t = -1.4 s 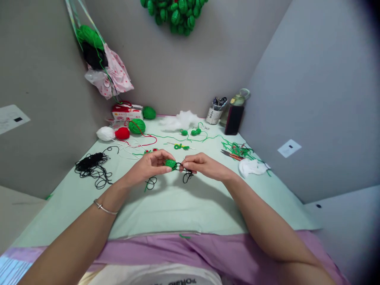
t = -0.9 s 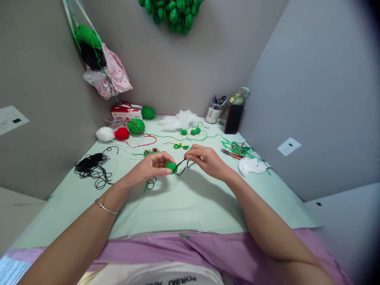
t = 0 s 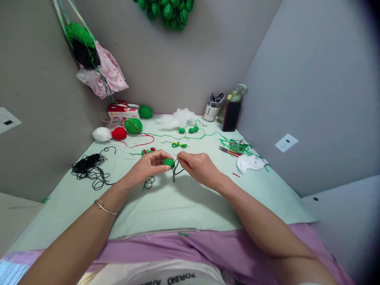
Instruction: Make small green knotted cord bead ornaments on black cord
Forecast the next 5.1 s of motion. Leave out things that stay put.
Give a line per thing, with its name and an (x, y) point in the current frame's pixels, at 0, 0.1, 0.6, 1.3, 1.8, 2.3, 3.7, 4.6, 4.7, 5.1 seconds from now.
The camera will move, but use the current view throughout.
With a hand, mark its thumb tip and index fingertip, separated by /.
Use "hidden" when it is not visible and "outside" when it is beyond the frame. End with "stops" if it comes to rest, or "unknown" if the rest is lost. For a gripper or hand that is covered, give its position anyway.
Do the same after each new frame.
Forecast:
long black cord strand: (176, 169) (180, 163) (196, 149) (185, 169) (182, 174) (181, 175) (181, 175) (182, 175) (181, 176) (179, 177)
left hand: (171, 167)/(172, 161) (170, 167)/(171, 160) (165, 174)/(169, 165) (168, 169)/(170, 157) (168, 168)/(170, 160) (168, 168)/(170, 160) (169, 168)/(169, 160) (171, 167)/(174, 160) (169, 165)/(173, 159) (170, 168)/(170, 160)
right hand: (182, 160)/(181, 164) (187, 153)/(186, 158) (212, 140)/(211, 145) (189, 155)/(185, 159) (188, 156)/(183, 160) (189, 156)/(184, 162) (188, 159)/(184, 163) (186, 160)/(182, 165) (186, 160)/(182, 164) (185, 164)/(174, 165)

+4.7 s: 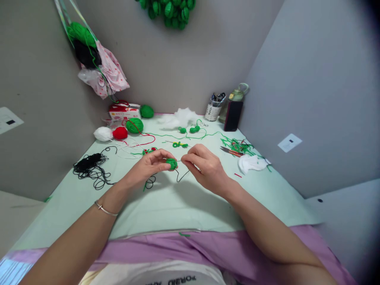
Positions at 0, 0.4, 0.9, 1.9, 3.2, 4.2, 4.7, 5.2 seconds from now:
small green knotted bead: (172, 164) (171, 163) (171, 165) (177, 168) (174, 163) (146, 144) (156, 147) (167, 156)
long black cord strand: (182, 177) (180, 178) (182, 176) (186, 171) (180, 175) (193, 179) (200, 181) (189, 177)
left hand: (171, 165)/(174, 159) (171, 168)/(171, 160) (171, 169)/(171, 162) (168, 159)/(163, 166) (177, 169)/(173, 159) (151, 146)/(143, 142) (159, 153)/(151, 145) (171, 163)/(170, 154)
right hand: (187, 160)/(183, 164) (186, 164)/(175, 165) (183, 163)/(179, 166) (184, 161)/(182, 164) (183, 162)/(177, 162) unknown

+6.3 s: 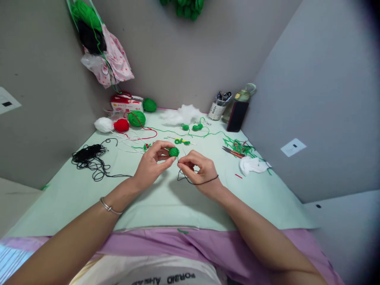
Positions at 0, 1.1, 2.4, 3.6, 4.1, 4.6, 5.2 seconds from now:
small green knotted bead: (173, 152) (174, 150) (175, 153) (178, 160) (175, 160) (175, 160) (178, 164)
long black cord strand: (190, 181) (191, 178) (188, 176) (195, 175) (204, 177) (213, 178) (187, 172)
left hand: (176, 158)/(174, 149) (175, 155)/(172, 146) (176, 158)/(170, 152) (181, 166)/(181, 159) (174, 165)/(176, 159) (177, 164)/(177, 158) (180, 168)/(179, 163)
right hand: (180, 165)/(180, 168) (185, 163)/(183, 167) (181, 163)/(179, 163) (193, 148)/(192, 152) unknown

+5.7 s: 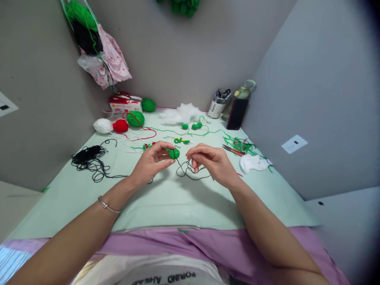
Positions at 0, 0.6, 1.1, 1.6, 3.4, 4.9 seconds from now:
long black cord strand: (188, 173) (184, 173) (180, 171) (179, 173) hidden (191, 174)
right hand: (193, 155)/(188, 158) (190, 163)/(187, 167) (184, 166)/(183, 170) (177, 167)/(180, 167) unknown

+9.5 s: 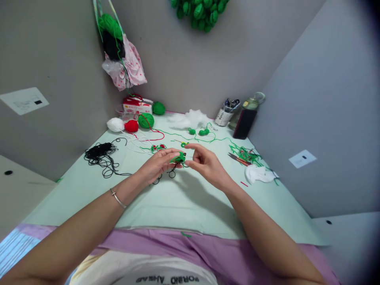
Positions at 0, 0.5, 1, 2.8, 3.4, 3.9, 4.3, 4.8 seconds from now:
long black cord strand: (172, 172) (173, 171) (174, 171) hidden (202, 176) (206, 173) (198, 184) (193, 186)
left hand: (181, 153)/(184, 156) (179, 153)/(177, 158) (167, 140)/(160, 149) (177, 150)/(182, 157) (183, 159)/(184, 158) (180, 155)/(186, 151) (181, 157)/(186, 153) (182, 160)/(187, 155)

